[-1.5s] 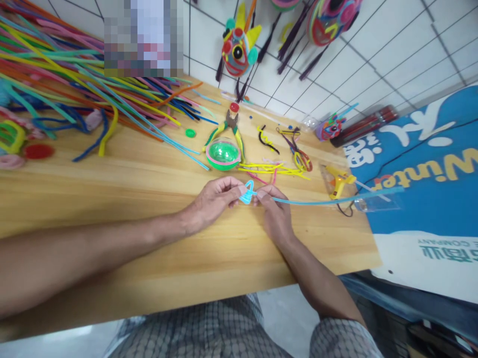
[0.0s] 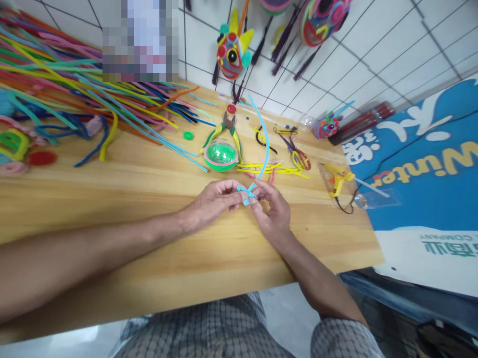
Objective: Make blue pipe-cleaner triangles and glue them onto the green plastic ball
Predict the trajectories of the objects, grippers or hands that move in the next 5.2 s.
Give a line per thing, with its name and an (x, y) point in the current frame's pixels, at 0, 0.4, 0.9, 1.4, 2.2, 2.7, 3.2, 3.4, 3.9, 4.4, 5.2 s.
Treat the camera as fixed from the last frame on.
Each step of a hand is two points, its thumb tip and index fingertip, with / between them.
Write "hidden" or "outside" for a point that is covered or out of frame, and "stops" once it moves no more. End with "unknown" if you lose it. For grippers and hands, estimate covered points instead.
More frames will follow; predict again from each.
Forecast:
light blue pipe cleaner triangle: (249, 195) (250, 195) (265, 201) (280, 201) (285, 191) (272, 186) (264, 187) (278, 177) (256, 184) (251, 181) (250, 185)
left hand: (249, 196)/(244, 198) (251, 199)/(248, 200) (268, 211)/(268, 192) (288, 216)/(279, 202) (292, 199)/(272, 199) (273, 182)/(256, 194) (267, 189)/(253, 196) (268, 190)/(264, 195) (258, 188)/(254, 187) (256, 185)/(252, 187) (256, 185)/(247, 189)
right hand: (252, 199)/(252, 182) (253, 201)/(249, 189) (267, 209)/(261, 200) (283, 209)/(288, 205) (290, 196)/(291, 195) (280, 184)/(272, 181) (268, 187)/(268, 190) (279, 172)/(277, 180) (257, 184)/(258, 188) (250, 188)/(253, 190) (257, 198)/(253, 194)

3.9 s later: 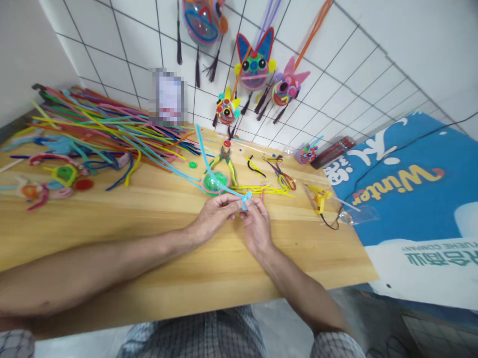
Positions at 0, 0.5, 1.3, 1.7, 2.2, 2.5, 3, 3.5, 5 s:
light blue pipe cleaner triangle: (245, 201) (241, 199) (241, 202) (243, 205) (242, 209) (242, 212) (243, 210) (243, 213) (240, 215)
left hand: (246, 203)/(244, 204) (245, 201)/(242, 203) (244, 201)/(239, 205) (246, 198)/(241, 205) (245, 203)/(241, 207) (246, 206)/(240, 207) (248, 215)/(244, 215) (246, 217)/(240, 219) (247, 208)/(241, 212)
right hand: (246, 201)/(247, 204) (240, 205)/(244, 206) (247, 212)/(243, 208) (250, 214)/(244, 211) (247, 217)/(244, 213) (246, 214)/(242, 211) (247, 212)/(245, 208) (246, 211)/(247, 209) (245, 218)/(243, 215)

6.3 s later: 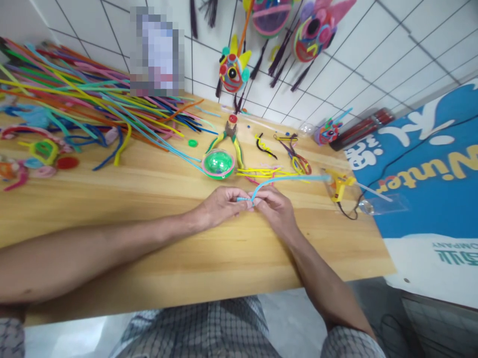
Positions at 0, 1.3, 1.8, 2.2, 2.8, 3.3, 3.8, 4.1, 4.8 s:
left hand: (254, 205)/(251, 210) (255, 191)/(250, 200) (255, 198)/(250, 196) (251, 194)/(247, 185) (253, 196)/(247, 196) (257, 201)/(252, 200) (254, 204)/(251, 203) (254, 201)/(252, 200) (258, 205)/(258, 191)
right hand: (254, 200)/(249, 199) (257, 205)/(251, 202) (260, 203)/(252, 203) (247, 202)/(253, 193) (251, 199)/(255, 192) (258, 193)/(257, 197) (256, 194)/(258, 198) (259, 198)/(260, 194) (261, 207)/(256, 204)

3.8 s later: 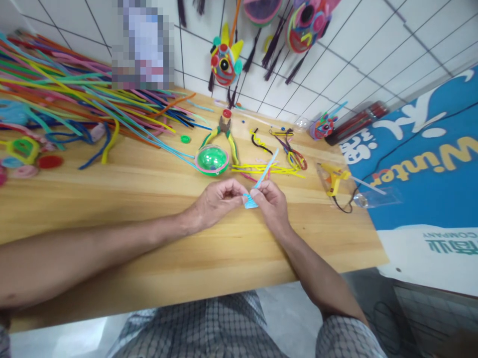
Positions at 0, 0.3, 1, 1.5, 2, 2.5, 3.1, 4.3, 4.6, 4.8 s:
light blue pipe cleaner triangle: (250, 200) (250, 197) (251, 199) (267, 197) (254, 191) (249, 195) (245, 196) (239, 203) (242, 200) (243, 198)
left hand: (249, 200)/(246, 199) (248, 197)/(246, 196) (252, 201)/(252, 187) (255, 202)/(256, 194) (258, 203)/(258, 189) (253, 199)/(249, 189) (250, 192)/(252, 187) (249, 204)/(242, 203) (249, 194)/(246, 195) (248, 191)/(246, 193)
right hand: (251, 190)/(253, 194) (254, 194)/(254, 190) (256, 203)/(250, 200) (272, 193)/(269, 191) (258, 191)/(257, 190) (252, 191)/(252, 189) (250, 194)/(253, 191) (240, 191)/(241, 195) (255, 196)/(250, 195) (256, 196)/(251, 195)

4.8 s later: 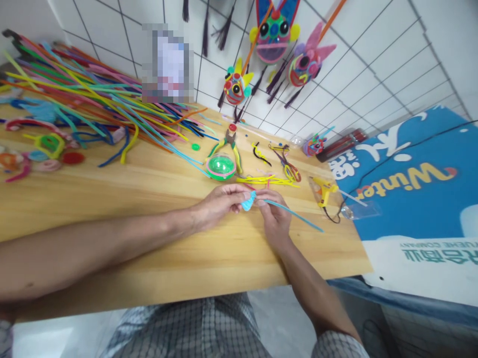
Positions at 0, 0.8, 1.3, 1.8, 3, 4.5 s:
left hand: (256, 195)/(251, 197) (258, 199)/(254, 203) (258, 202)/(255, 206) (256, 204)/(254, 208) (255, 206)/(248, 208) (260, 205)/(254, 205)

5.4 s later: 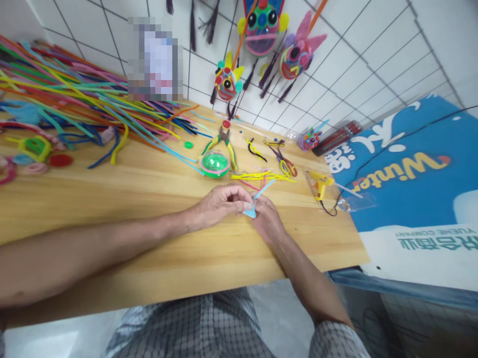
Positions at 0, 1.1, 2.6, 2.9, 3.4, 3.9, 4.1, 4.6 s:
light blue pipe cleaner triangle: (251, 209) (239, 201) (237, 197) (238, 199) (262, 192) (263, 175) (264, 168) (272, 179)
yellow-handled scissors: (285, 164) (285, 164) (297, 166) (292, 165) (295, 171) (357, 161) (340, 177) (300, 186)
bunch of yellow pipe cleaners: (261, 177) (261, 177) (261, 177) (261, 177) (275, 177) (272, 167) (276, 162) (276, 156)
left hand: (254, 206)/(250, 206) (245, 185)/(239, 195) (247, 189)/(244, 191) (245, 194)/(249, 183) (266, 190)/(271, 180) (265, 175)/(268, 169) (271, 166)/(272, 158) (281, 172)/(278, 176)
right hand: (248, 202)/(248, 202) (286, 198)/(280, 204) (288, 164)/(291, 161) (286, 161)/(289, 157) (286, 170)/(286, 165) (345, 157)/(336, 154) (331, 172)/(324, 169) (297, 187)/(286, 185)

